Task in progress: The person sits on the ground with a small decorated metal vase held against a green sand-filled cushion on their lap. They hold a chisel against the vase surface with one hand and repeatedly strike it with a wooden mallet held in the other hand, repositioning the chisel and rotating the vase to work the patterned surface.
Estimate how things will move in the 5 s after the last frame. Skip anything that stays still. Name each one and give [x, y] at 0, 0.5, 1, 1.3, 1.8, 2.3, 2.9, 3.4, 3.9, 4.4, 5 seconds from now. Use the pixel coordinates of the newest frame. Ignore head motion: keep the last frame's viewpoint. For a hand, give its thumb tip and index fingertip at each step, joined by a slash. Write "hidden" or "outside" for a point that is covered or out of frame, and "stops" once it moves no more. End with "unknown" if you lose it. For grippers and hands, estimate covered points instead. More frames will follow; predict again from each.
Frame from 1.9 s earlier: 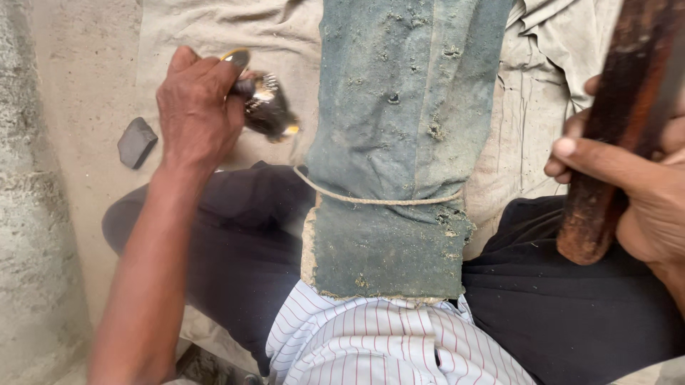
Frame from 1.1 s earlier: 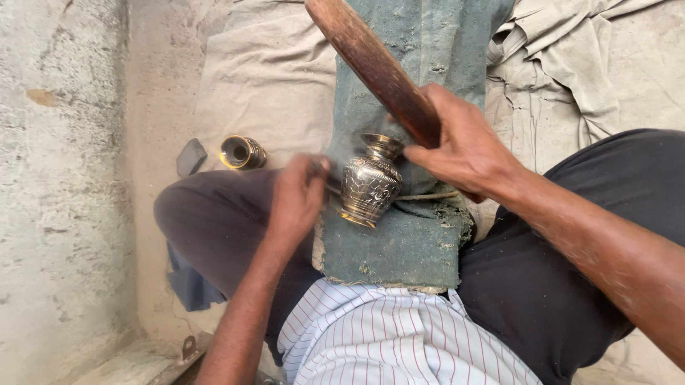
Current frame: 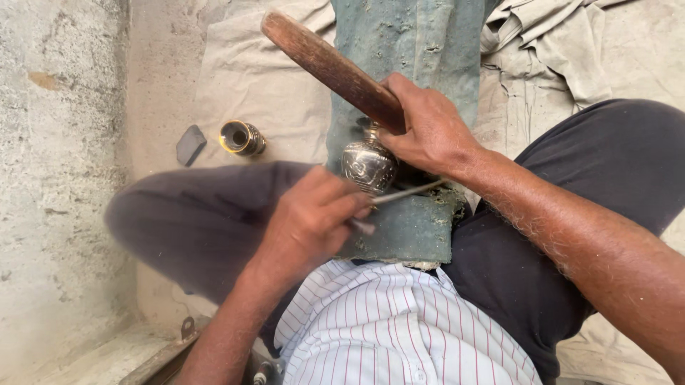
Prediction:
engraved brass vase: [369, 163] [377, 165] [387, 166] [388, 169] [386, 139] [383, 135] [386, 132] [384, 130] stops
steel chisel: [360, 225] [338, 169] [390, 142] [405, 141] [435, 159] [424, 155] [430, 154] [432, 155] [433, 150] stops
wooden mallet stick: [345, 79] [421, 70] [608, 191] [602, 146] outside [645, 177] outside outside outside outside outside
thin cord loop: [398, 195] [385, 194] [388, 185] stops
left hand: [368, 218]/[366, 207] [336, 189]/[339, 164] [388, 175]/[384, 136] [408, 173]/[404, 126] [426, 180]/[425, 147] [416, 181]/[415, 138] [417, 178]/[424, 138] stops
right hand: [366, 128]/[372, 93] [433, 140]/[450, 107] [575, 200]/[583, 145] [571, 215]/[572, 170] [664, 228]/[662, 233] outside/[684, 235] outside outside outside outside outside

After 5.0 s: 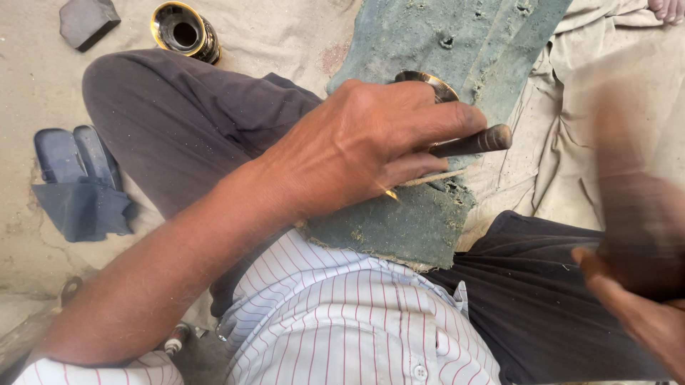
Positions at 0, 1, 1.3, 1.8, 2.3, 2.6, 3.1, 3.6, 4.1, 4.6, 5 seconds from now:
engraved brass vase: [425, 94] [427, 92] [430, 92] [402, 151] [412, 143] [417, 147] [423, 99] [426, 98] stops
steel chisel: [474, 142] [482, 151] [483, 155] [443, 98] [387, 95] [444, 120] [480, 146] [484, 145] stops
wooden mallet stick: [632, 192] [627, 214] [684, 256] [627, 183] [543, 166] [671, 236] outside outside [656, 200] outside [654, 192]
left hand: [447, 170]/[478, 122] [448, 173]/[494, 126] [449, 180]/[497, 134] [426, 142]/[456, 85] [383, 135]/[391, 91] [430, 160]/[439, 105] [450, 179]/[477, 123] [456, 176]/[488, 128] [455, 174]/[490, 125] [457, 177]/[492, 128] [457, 172]/[491, 122]
right hand: [639, 292]/[605, 267] [648, 291]/[634, 267] [611, 301]/[635, 294] [522, 246]/[550, 207] [472, 228]/[505, 179] [581, 251]/[600, 189] [632, 244]/[658, 238] [654, 263]/[680, 277] [662, 285]/outside [666, 264]/outside [667, 265]/outside

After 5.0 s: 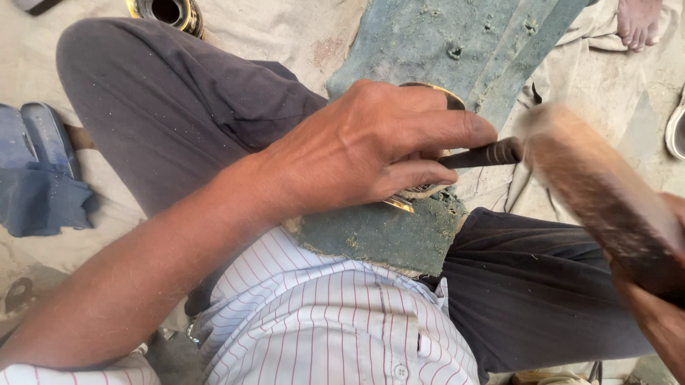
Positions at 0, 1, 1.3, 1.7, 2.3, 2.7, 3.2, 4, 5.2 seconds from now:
engraved brass vase: [430, 103] [423, 151] [423, 152] [423, 152] [420, 173] [413, 157] [416, 167] stops
steel chisel: [483, 155] [485, 145] [481, 146] [484, 148] [479, 154] [452, 101] [466, 112] stops
wooden mallet stick: [605, 201] [651, 183] [609, 189] [609, 193] [683, 235] [662, 241] [670, 63] [680, 54] hidden
left hand: [453, 182]/[491, 135] [459, 176]/[493, 122] [455, 177]/[493, 124] [458, 174]/[497, 128] [456, 178]/[498, 138] [445, 146]/[460, 82] [448, 161]/[465, 103] [455, 155]/[468, 100] [451, 156]/[464, 96]
right hand: [612, 267]/[634, 269] [616, 253]/[641, 269] [620, 259]/[643, 275] [629, 256]/[646, 274] [621, 260]/[633, 265] [626, 232]/[657, 200] [660, 207]/[673, 218] [658, 217]/[669, 232] [658, 199]/[673, 223]

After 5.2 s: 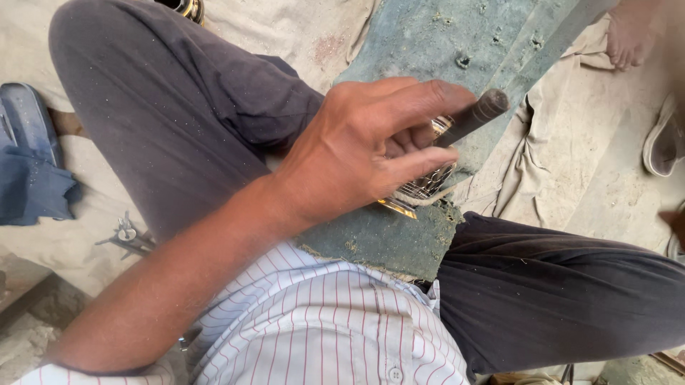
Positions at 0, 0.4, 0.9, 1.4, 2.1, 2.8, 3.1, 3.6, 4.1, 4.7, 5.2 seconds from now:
engraved brass vase: [422, 173] [421, 176] [423, 174] [421, 173] [420, 174] [423, 174] [422, 175] [415, 163] [402, 170] stops
steel chisel: [471, 119] [467, 123] [471, 120] [468, 119] [470, 125] [468, 119] [468, 127] [458, 93] [481, 104] [491, 120] [496, 119]
wooden mallet stick: hidden [603, 113] [632, 99] [667, 81] [664, 120] [653, 135] [647, 144] [631, 167] [621, 241] [608, 151] [622, 285]
left hand: [452, 163]/[469, 106] [454, 163]/[472, 108] [453, 163]/[477, 103] [454, 158]/[475, 102] [449, 162]/[475, 110] [451, 161]/[467, 100] [453, 168]/[471, 113] [452, 136]/[465, 77] [456, 146]/[480, 96] [462, 152]/[498, 104] [466, 148]/[508, 101]
right hand: [635, 212]/[647, 235] [642, 211]/[654, 237] [648, 208]/[659, 238] [639, 203]/[662, 224] [636, 228]/[656, 238] [635, 216]/[657, 211] [634, 218]/[658, 204] [586, 209]/[600, 179] [573, 225]/[600, 240] [590, 241]/[594, 250] [582, 240]/[590, 242]

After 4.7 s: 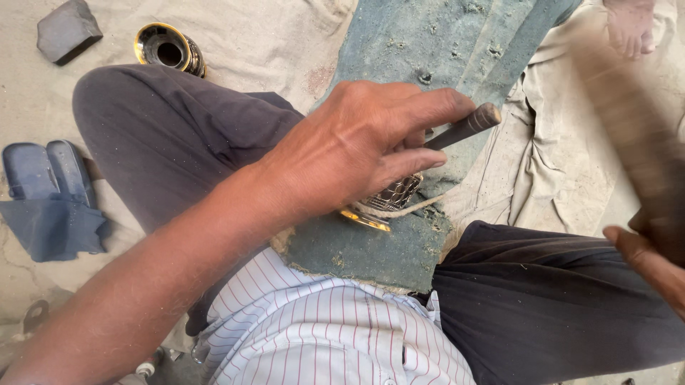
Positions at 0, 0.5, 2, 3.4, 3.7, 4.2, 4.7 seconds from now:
steel chisel: [464, 128] [470, 127] [447, 114] [451, 112] [446, 109] [436, 115] [405, 108]
wooden mallet stick: [634, 144] [673, 290] outside hidden hidden [614, 126] [648, 293]
left hand: [442, 161]/[467, 112] [447, 157]/[478, 108] [448, 159]/[472, 79] [449, 156]/[473, 81] [443, 152]/[462, 81] [442, 150]/[463, 82] [414, 150]/[404, 109]
right hand: [628, 243]/[634, 252] [618, 242]/[629, 244] [673, 208]/outside [679, 195]/outside [682, 192]/outside [663, 192]/outside [616, 214]/[628, 182]

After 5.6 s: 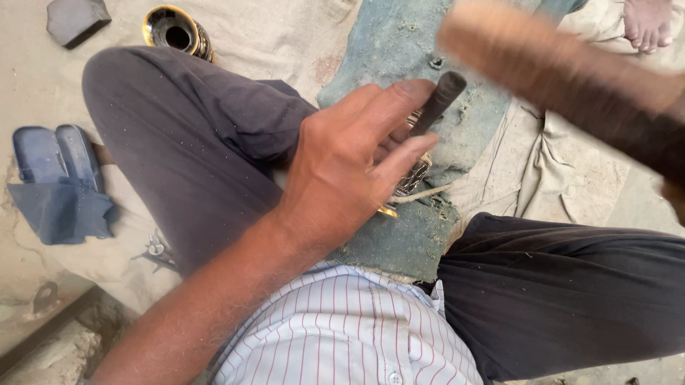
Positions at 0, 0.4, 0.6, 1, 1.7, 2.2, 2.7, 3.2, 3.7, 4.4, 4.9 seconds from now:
steel chisel: [437, 104] [440, 107] [440, 105] [444, 104] [450, 111] [457, 115] [460, 118] [450, 103] [445, 103] [456, 112] [457, 109]
wooden mallet stick: [573, 80] [580, 85] [623, 80] [639, 79] [670, 78] [606, 124] [684, 109] outside [661, 59] [620, 115] hidden
left hand: [434, 146]/[430, 89] [437, 146]/[436, 91] [438, 146]/[433, 91] [438, 146]/[434, 88] [442, 151]/[443, 93] [443, 157]/[455, 98] [443, 158]/[460, 100] [435, 145]/[450, 93] [436, 150]/[445, 85] [445, 153]/[460, 92] [445, 152]/[460, 92]
right hand: [637, 191]/[663, 187] [635, 186]/[661, 187] [633, 183]/[660, 187] [637, 180]/[659, 190] [639, 199]/[653, 213] [635, 210]/[648, 226] [625, 216]/[639, 206] [636, 222]/[652, 223] [674, 194]/[677, 226] [672, 197]/[675, 231] [670, 194]/[682, 222]

